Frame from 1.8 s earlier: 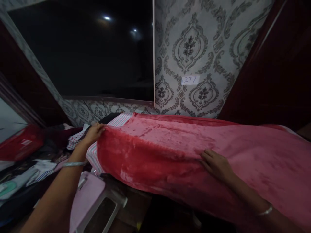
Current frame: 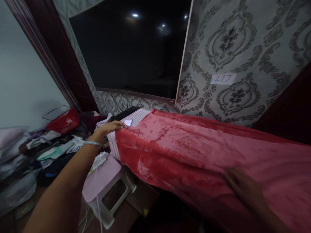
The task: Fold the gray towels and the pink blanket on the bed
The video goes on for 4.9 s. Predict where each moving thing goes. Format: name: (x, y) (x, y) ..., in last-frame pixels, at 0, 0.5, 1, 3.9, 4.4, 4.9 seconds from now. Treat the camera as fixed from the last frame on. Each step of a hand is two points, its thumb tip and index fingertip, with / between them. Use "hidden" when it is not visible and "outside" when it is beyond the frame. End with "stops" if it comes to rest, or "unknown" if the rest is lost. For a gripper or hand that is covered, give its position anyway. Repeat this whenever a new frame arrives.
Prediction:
pink plush blanket: (214, 162) (211, 161) (211, 159) (227, 164) (246, 154) (218, 154)
left hand: (125, 129)/(126, 130) (123, 141)/(128, 139) (122, 140)/(127, 137) unknown

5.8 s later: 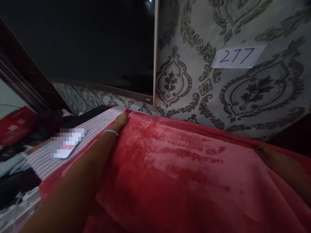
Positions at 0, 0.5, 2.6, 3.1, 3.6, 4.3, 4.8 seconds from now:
pink plush blanket: (204, 178) (220, 204) (219, 222) (217, 215) (233, 232) outside outside
left hand: (129, 116)/(127, 114) (105, 139)/(106, 136) (73, 172)/(76, 171) (71, 176)/(75, 170) (63, 175)/(68, 168) (133, 181)/(132, 158) (135, 184)/(132, 160)
right hand: (254, 146)/(255, 147) outside/(228, 216) unknown

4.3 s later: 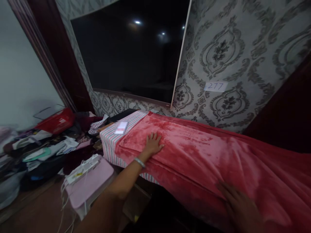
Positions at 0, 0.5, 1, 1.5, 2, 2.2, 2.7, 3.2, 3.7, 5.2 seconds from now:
pink plush blanket: (219, 165) (219, 165) (226, 169) (203, 150) (211, 153) (212, 154) (221, 154) (214, 150) (198, 152) (220, 155)
left hand: (163, 144)/(160, 135) (163, 146)/(160, 137) (162, 144)/(160, 135) (191, 145)/(191, 138) (194, 145)/(190, 137) (193, 145)/(190, 138) (192, 144)/(189, 137) (222, 153)/(222, 158) (230, 188)/(212, 161) (211, 111)/(212, 106)
right hand: (226, 197)/(214, 185) (226, 197)/(215, 185) (224, 193)/(211, 180) (222, 184)/(216, 174) outside outside outside (225, 156)/(218, 150) (300, 185)/(280, 173) (294, 168)/(305, 178)

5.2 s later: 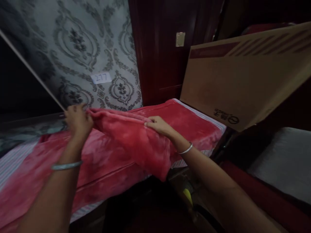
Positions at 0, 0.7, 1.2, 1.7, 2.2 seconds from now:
pink plush blanket: (114, 146) (98, 163) (96, 163) (94, 164) (97, 161)
left hand: (90, 114)/(90, 108) (141, 144)/(143, 147) (150, 159)/(152, 158) (139, 148)/(141, 149) (130, 155)/(128, 155)
right hand: (145, 126)/(151, 127) (144, 139)/(149, 139) (148, 143)/(151, 143) (144, 140)/(148, 145) (159, 137)/(158, 138)

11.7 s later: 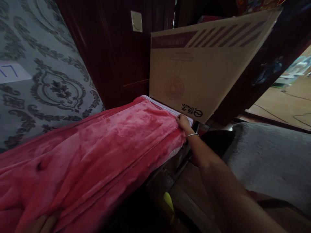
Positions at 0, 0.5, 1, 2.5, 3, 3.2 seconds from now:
pink plush blanket: (85, 165) (85, 164) (94, 151) (124, 141) (137, 138) (136, 138)

